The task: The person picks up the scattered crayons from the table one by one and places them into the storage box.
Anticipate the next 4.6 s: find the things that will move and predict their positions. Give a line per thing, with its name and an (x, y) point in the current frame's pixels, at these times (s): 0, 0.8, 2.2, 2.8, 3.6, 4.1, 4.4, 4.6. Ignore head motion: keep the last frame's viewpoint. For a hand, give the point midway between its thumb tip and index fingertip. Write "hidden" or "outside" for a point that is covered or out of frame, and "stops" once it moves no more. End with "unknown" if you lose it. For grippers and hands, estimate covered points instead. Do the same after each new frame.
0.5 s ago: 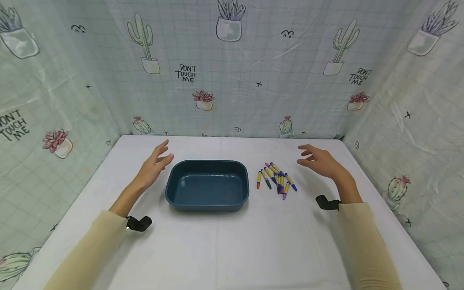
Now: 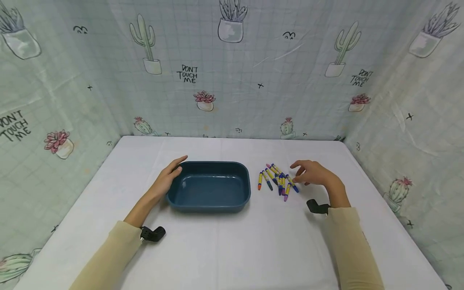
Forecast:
blue crayon with yellow wrapper: (293, 184) (293, 184) (291, 173) (281, 167) (248, 155) (231, 158) (223, 161) (218, 163)
right hand: (290, 175) (286, 179) (286, 169) (278, 163) (244, 154) (227, 158) (219, 160) (212, 162)

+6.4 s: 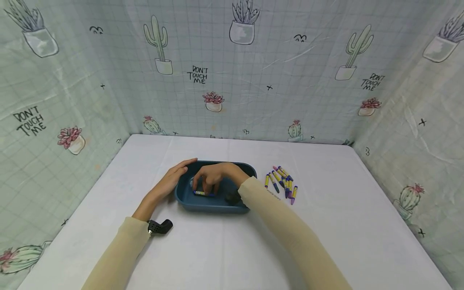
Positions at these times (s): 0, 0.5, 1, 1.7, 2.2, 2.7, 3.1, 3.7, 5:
right hand: (197, 192) (198, 195) (202, 196) (203, 188) (214, 176) (238, 166) (266, 168) (290, 181) (292, 192)

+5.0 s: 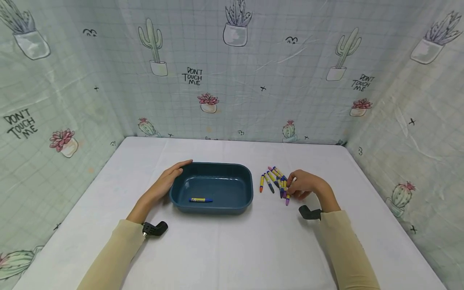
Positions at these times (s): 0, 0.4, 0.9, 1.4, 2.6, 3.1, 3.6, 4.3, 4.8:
purple crayon with yellow wrapper: (289, 196) (291, 195) (292, 191) (294, 188) (292, 182) (283, 175) (271, 169) (244, 160) (224, 171)
right hand: (286, 191) (287, 190) (288, 188) (290, 186) (287, 178) (280, 173) (269, 166) (238, 158) (216, 168)

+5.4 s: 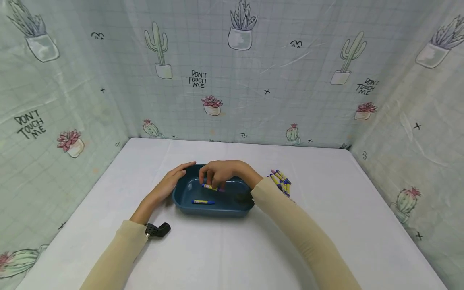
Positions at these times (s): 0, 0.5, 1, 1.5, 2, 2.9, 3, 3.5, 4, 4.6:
purple crayon with yellow wrapper: (213, 188) (210, 191) (209, 195) stops
right hand: (205, 186) (203, 190) (201, 194) (201, 196) (200, 196) (208, 183) (212, 180) (237, 171) (266, 169) (281, 168)

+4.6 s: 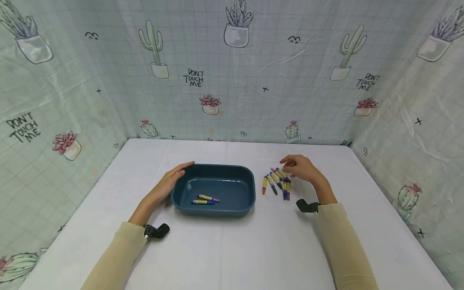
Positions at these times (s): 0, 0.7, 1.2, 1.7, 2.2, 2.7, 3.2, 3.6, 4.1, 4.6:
gray crayon with yellow wrapper: (283, 175) (284, 174) (284, 174) (284, 173) (283, 171) (281, 168) (280, 165) (278, 165) (269, 165) (251, 163)
right hand: (280, 167) (281, 171) (280, 172) (281, 172) (279, 169) (277, 165) (275, 161) (272, 160) (264, 161) (245, 161)

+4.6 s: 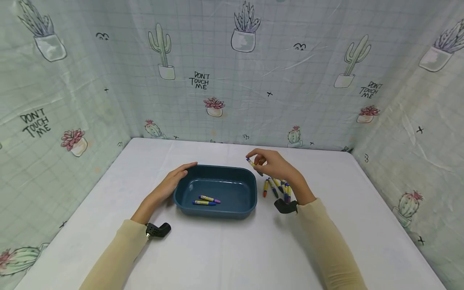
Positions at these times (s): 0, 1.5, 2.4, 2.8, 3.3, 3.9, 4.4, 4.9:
gray crayon with yellow wrapper: (254, 166) (213, 186) (210, 193) stops
right hand: (248, 163) (205, 184) (203, 192) (203, 193) (202, 195) (202, 193) (207, 182) (234, 166)

